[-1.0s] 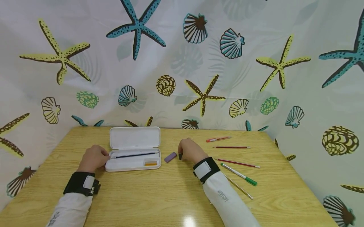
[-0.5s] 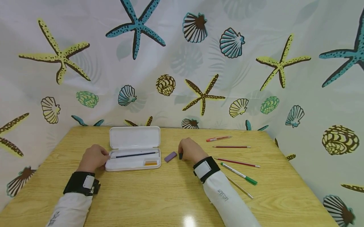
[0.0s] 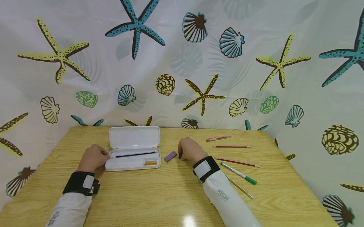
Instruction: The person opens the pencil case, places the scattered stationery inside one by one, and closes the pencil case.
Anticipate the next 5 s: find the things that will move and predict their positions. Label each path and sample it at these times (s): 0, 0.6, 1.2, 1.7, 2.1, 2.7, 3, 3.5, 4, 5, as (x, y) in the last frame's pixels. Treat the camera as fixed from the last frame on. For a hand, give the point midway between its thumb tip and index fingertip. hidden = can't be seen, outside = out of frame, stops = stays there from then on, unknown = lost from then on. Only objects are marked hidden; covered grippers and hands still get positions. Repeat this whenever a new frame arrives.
dark green eraser: (180, 155) (178, 153) (170, 150) (161, 148) (145, 150) (132, 161) (133, 163) (134, 163) (134, 164) (137, 164)
right hand: (182, 154) (180, 152) (173, 150) (164, 147) (148, 150) (135, 160) (136, 161) (136, 161) (137, 158) (153, 145)

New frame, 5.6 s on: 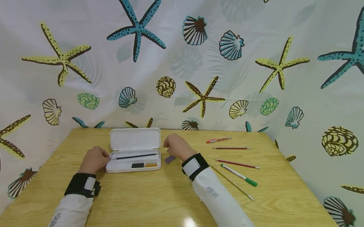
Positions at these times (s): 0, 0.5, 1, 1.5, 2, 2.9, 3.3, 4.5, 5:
purple eraser: (170, 159) (170, 159) (169, 160) (168, 160) (167, 160) (164, 156) (151, 154) (119, 161) (118, 163)
right hand: (168, 147) (167, 157) (169, 159) (169, 158) (169, 158) (166, 156) (153, 154) (122, 161) (122, 163)

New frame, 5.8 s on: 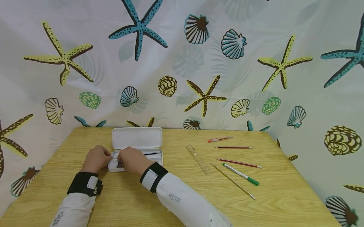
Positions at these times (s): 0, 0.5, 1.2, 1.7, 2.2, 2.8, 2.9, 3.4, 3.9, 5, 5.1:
clear plastic ruler: (199, 160) (199, 160) (199, 160) (199, 160) (199, 160) (199, 160) (199, 160) (199, 160) (194, 154) (191, 153) (191, 153)
right hand: (125, 162) (125, 162) (125, 160) (141, 148) (163, 144) (182, 142) (185, 142) (191, 147) (195, 150) (193, 153) (194, 153)

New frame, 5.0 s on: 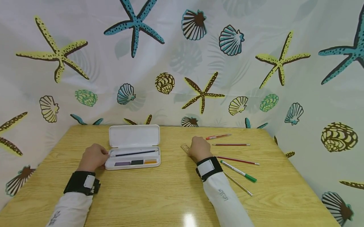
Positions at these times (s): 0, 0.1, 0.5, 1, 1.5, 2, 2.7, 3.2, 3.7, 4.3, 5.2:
clear plastic ruler: (188, 151) (188, 151) (187, 152) (185, 152) (183, 152) (182, 149) (177, 146) (152, 142) (130, 147) (126, 150) (127, 153)
right hand: (191, 150) (191, 151) (190, 152) (190, 149) (188, 150) (186, 149) (181, 147) (159, 140) (137, 144) (134, 146) (135, 147)

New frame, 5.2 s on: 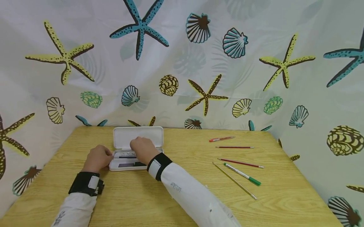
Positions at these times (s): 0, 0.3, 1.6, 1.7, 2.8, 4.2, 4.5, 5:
clear plastic ruler: (131, 154) (131, 155) (138, 156) stops
right hand: (138, 148) (137, 148) (136, 150) (136, 150) (156, 146) (211, 146) (220, 146) (222, 159)

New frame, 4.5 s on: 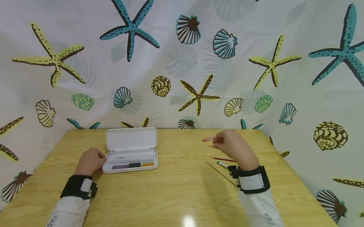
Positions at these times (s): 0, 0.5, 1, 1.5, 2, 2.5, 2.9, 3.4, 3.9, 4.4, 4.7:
yellow pencil: (226, 177) (226, 177) (226, 177) (213, 165) (210, 167) (217, 168) (217, 166) (217, 167) (196, 160) (189, 160) (179, 161)
right hand: (212, 145) (214, 157) (220, 161) (217, 165) (214, 165) (211, 162) (206, 158) (203, 159) (199, 159) (193, 158) (186, 160)

